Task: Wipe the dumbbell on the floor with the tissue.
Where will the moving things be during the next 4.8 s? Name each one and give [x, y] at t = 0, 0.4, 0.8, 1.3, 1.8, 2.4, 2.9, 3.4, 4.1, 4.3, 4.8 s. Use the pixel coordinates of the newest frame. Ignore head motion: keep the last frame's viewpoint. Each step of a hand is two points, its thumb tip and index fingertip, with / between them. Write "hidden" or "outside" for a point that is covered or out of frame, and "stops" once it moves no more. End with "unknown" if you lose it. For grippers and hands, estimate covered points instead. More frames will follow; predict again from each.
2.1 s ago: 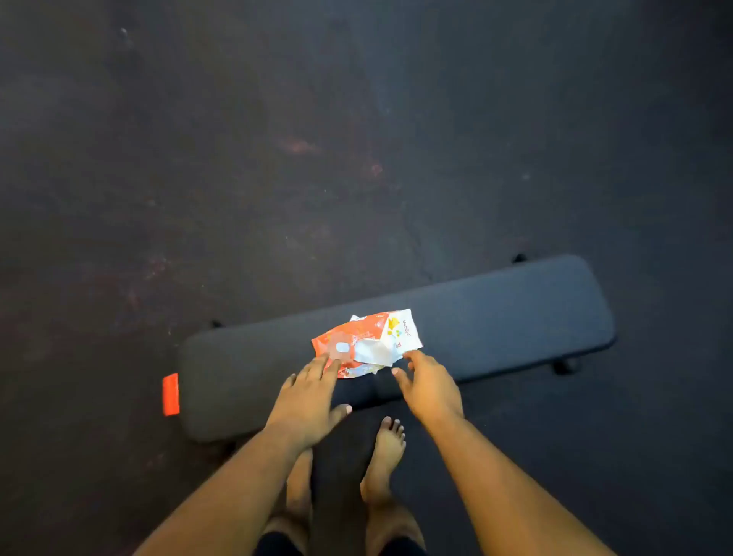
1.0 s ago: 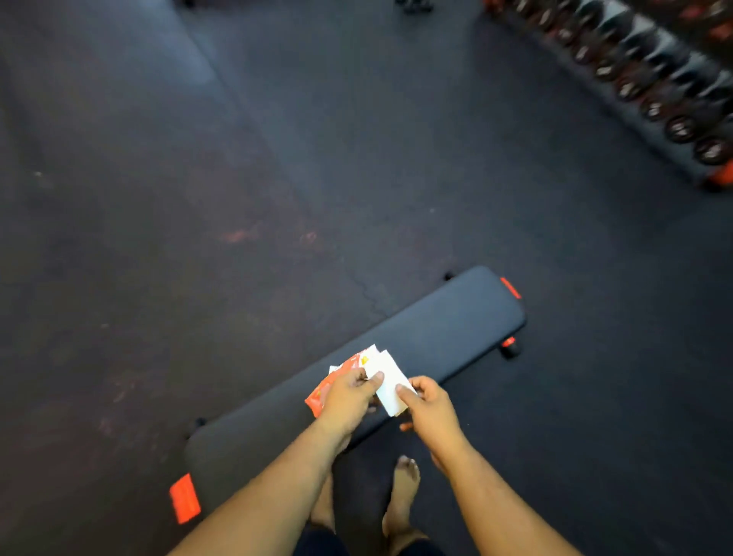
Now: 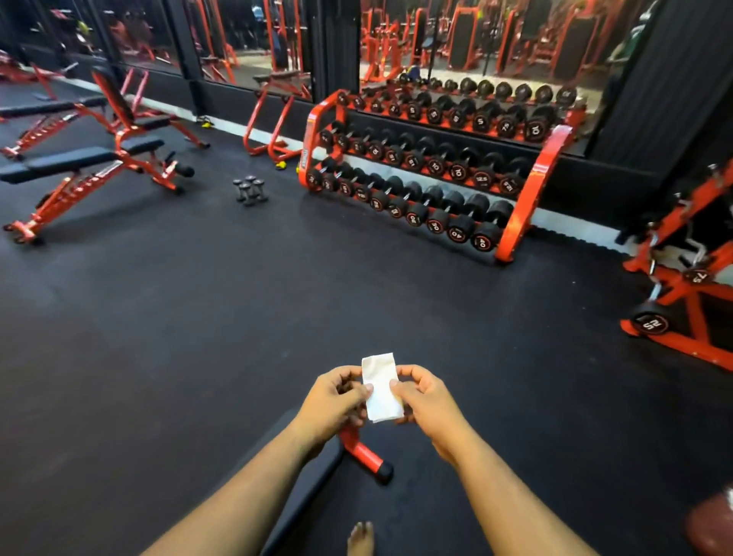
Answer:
white tissue: [381, 387] [417, 267] [422, 213] [377, 179] [326, 147] [293, 126] [264, 117] [253, 115] [244, 139] [248, 160] [250, 184]
left hand: [369, 390]/[372, 379] [406, 268]/[414, 262] [411, 197]/[421, 210] [373, 179]/[375, 181] [324, 147]/[324, 151] [290, 125]/[290, 126] [260, 119]/[261, 119] [250, 117]/[251, 117] [241, 146]/[237, 146] [245, 166]/[240, 164] [246, 190]/[246, 184]
right hand: [394, 385]/[389, 375] [425, 267]/[421, 262] [428, 213]/[423, 209] [383, 174]/[378, 173] [329, 145]/[329, 146] [297, 122]/[296, 123] [264, 113]/[263, 111] [254, 113]/[254, 112] [245, 140]/[243, 138] [249, 159]/[247, 160] [251, 184]/[250, 183]

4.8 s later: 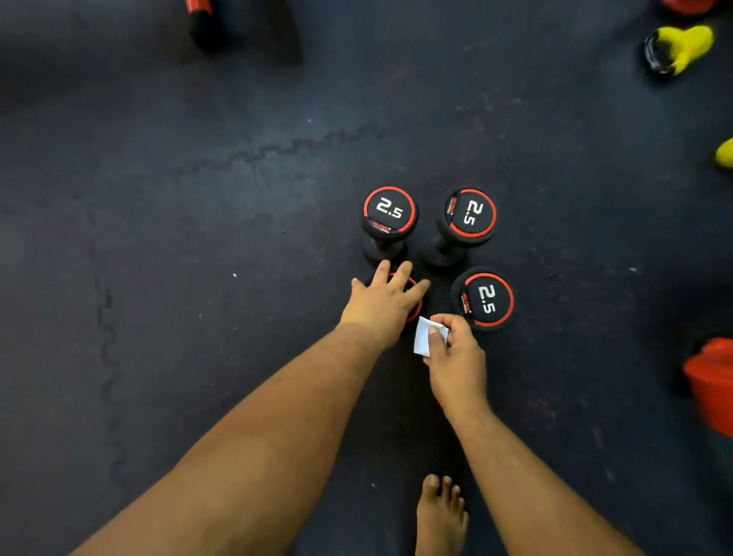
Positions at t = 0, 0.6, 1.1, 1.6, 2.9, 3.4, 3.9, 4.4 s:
white tissue: [428, 337] [300, 308] [305, 322] [306, 320] [321, 314] [325, 311] [304, 320] [314, 316]
black 2.5 dumbbell: [393, 302] [315, 322] [321, 317] stops
left hand: [390, 327]/[423, 274] [290, 367]/[269, 304] [289, 357]/[267, 301] stops
right hand: [435, 332]/[432, 320] [312, 319]/[300, 302] [315, 348]/[300, 318] [309, 344]/[295, 313] [323, 344]/[312, 308] [326, 340]/[317, 305] [309, 346]/[295, 316] [319, 331]/[309, 311]

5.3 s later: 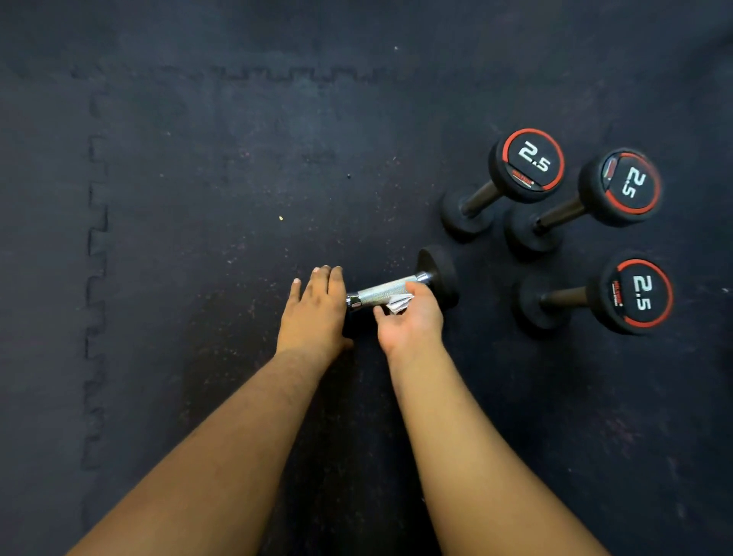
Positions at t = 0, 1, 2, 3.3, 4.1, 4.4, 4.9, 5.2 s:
white tissue: [399, 303] [375, 307] [394, 281] [371, 290] [409, 204] [456, 235] [505, 257] [465, 259]
black 2.5 dumbbell: [384, 292] [383, 291] [384, 289] [388, 284] [353, 155] [346, 158] stops
black 2.5 dumbbell: [502, 185] [502, 185] [502, 185] [502, 185] [502, 185] [502, 185] [490, 194] [409, 241]
left hand: [351, 339]/[333, 263] [353, 334]/[332, 261] [351, 337]/[333, 259] [352, 338]/[339, 265] [380, 178]/[376, 86] [449, 180]/[417, 85] [504, 231]/[545, 135] [401, 300]/[381, 233]
right hand: [398, 282]/[397, 282] [377, 283]/[371, 283] [400, 306]/[403, 270] [383, 300]/[370, 283] [418, 213]/[409, 190] [459, 250]/[455, 227] [508, 266]/[505, 247] [468, 272]/[468, 247]

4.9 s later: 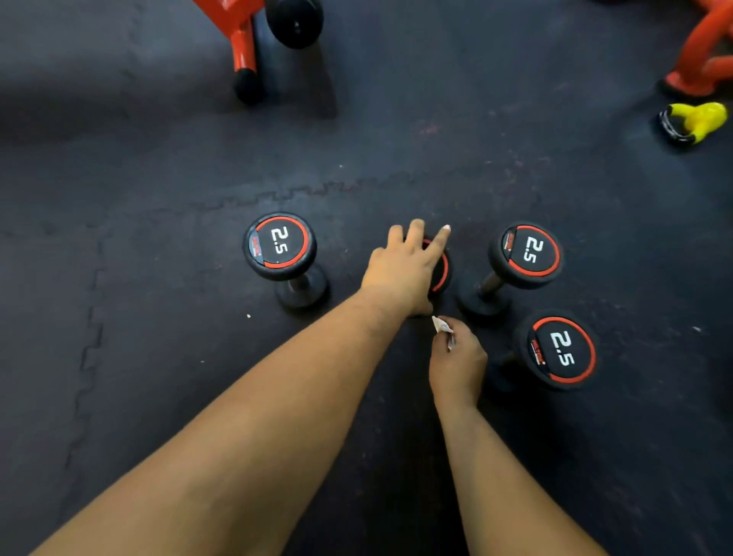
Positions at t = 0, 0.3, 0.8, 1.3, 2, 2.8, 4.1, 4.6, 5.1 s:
white tissue: [442, 328] [404, 335] [303, 370] hidden hidden [342, 346] [333, 350] [347, 386] [313, 383]
black 2.5 dumbbell: [421, 273] [361, 323] [325, 356] stops
left hand: [429, 306]/[442, 224] [349, 382]/[324, 321] [299, 419]/[277, 356] [296, 412]/[263, 347] [296, 416]/[267, 350] stops
right hand: [445, 336]/[441, 319] [408, 347]/[405, 323] [319, 393]/[294, 365] [307, 394]/[292, 361] [315, 392]/[302, 363] [330, 372]/[326, 347] [341, 378]/[335, 341] [353, 384]/[352, 368] [308, 355]/[307, 353]

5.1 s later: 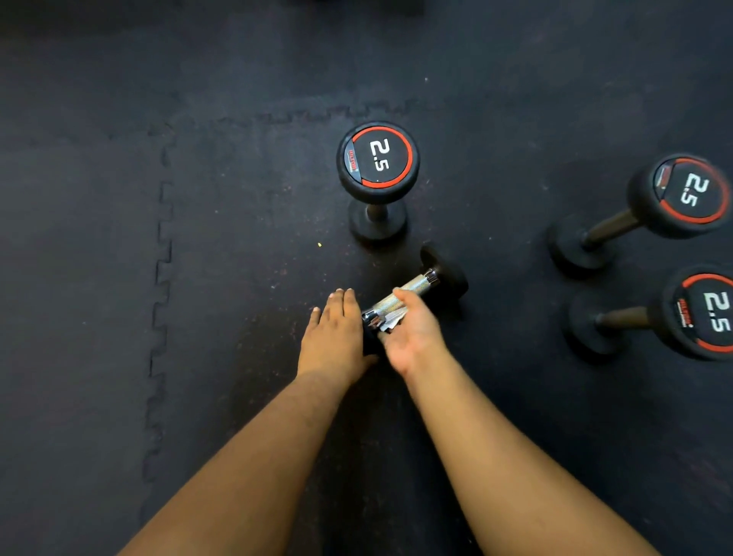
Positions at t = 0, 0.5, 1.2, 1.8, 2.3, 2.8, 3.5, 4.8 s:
white tissue: [393, 320] [412, 306] [420, 301] [405, 312] [387, 325] [408, 272] [392, 295] [401, 255]
black 2.5 dumbbell: [396, 299] [397, 301] [398, 303] [400, 301] [402, 300] [397, 300] [397, 299] [287, 259]
left hand: [377, 352]/[345, 283] [378, 355]/[346, 286] [376, 354]/[347, 287] [375, 354]/[346, 287] [377, 355]/[346, 288] [375, 352]/[344, 282] [375, 356]/[345, 289] [321, 279]/[276, 212]
right hand: [389, 291]/[386, 289] [411, 278]/[412, 279] [419, 274]/[414, 276] [401, 284]/[396, 286] [386, 291]/[370, 302] [416, 281]/[408, 261] [414, 323]/[398, 284] [409, 266]/[392, 241]

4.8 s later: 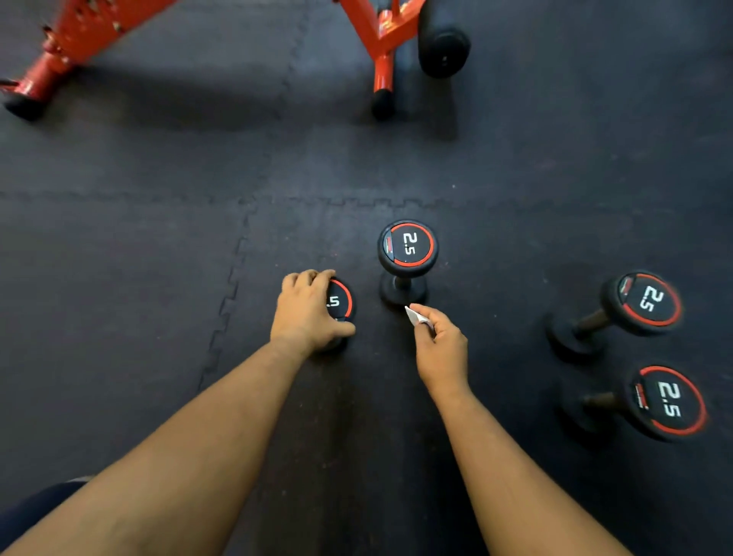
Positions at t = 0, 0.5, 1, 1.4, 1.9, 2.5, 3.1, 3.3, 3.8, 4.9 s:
white tissue: [416, 318] [426, 348] [592, 465] [614, 466] [537, 384] [436, 372] [432, 366] [432, 365] [432, 364] hidden
black 2.5 dumbbell: [329, 310] [316, 312] stops
black 2.5 dumbbell: [636, 402] [636, 402] [636, 402] [638, 400] [511, 372] [460, 368] [458, 363] stops
left hand: [354, 327]/[329, 274] [343, 321]/[310, 270] [621, 433]/[623, 346] [655, 441]/[701, 374] [482, 404]/[480, 334] [420, 403]/[413, 343] [421, 384]/[415, 327] [421, 388]/[415, 328] stops
right hand: [421, 327]/[411, 307] [433, 353]/[422, 334] [593, 470]/[592, 455] [622, 470]/[623, 454] [536, 393]/[540, 371] [441, 396]/[437, 360] [431, 384]/[429, 353] [433, 380]/[431, 350] [432, 376]/[431, 350] [438, 373]/[437, 358]

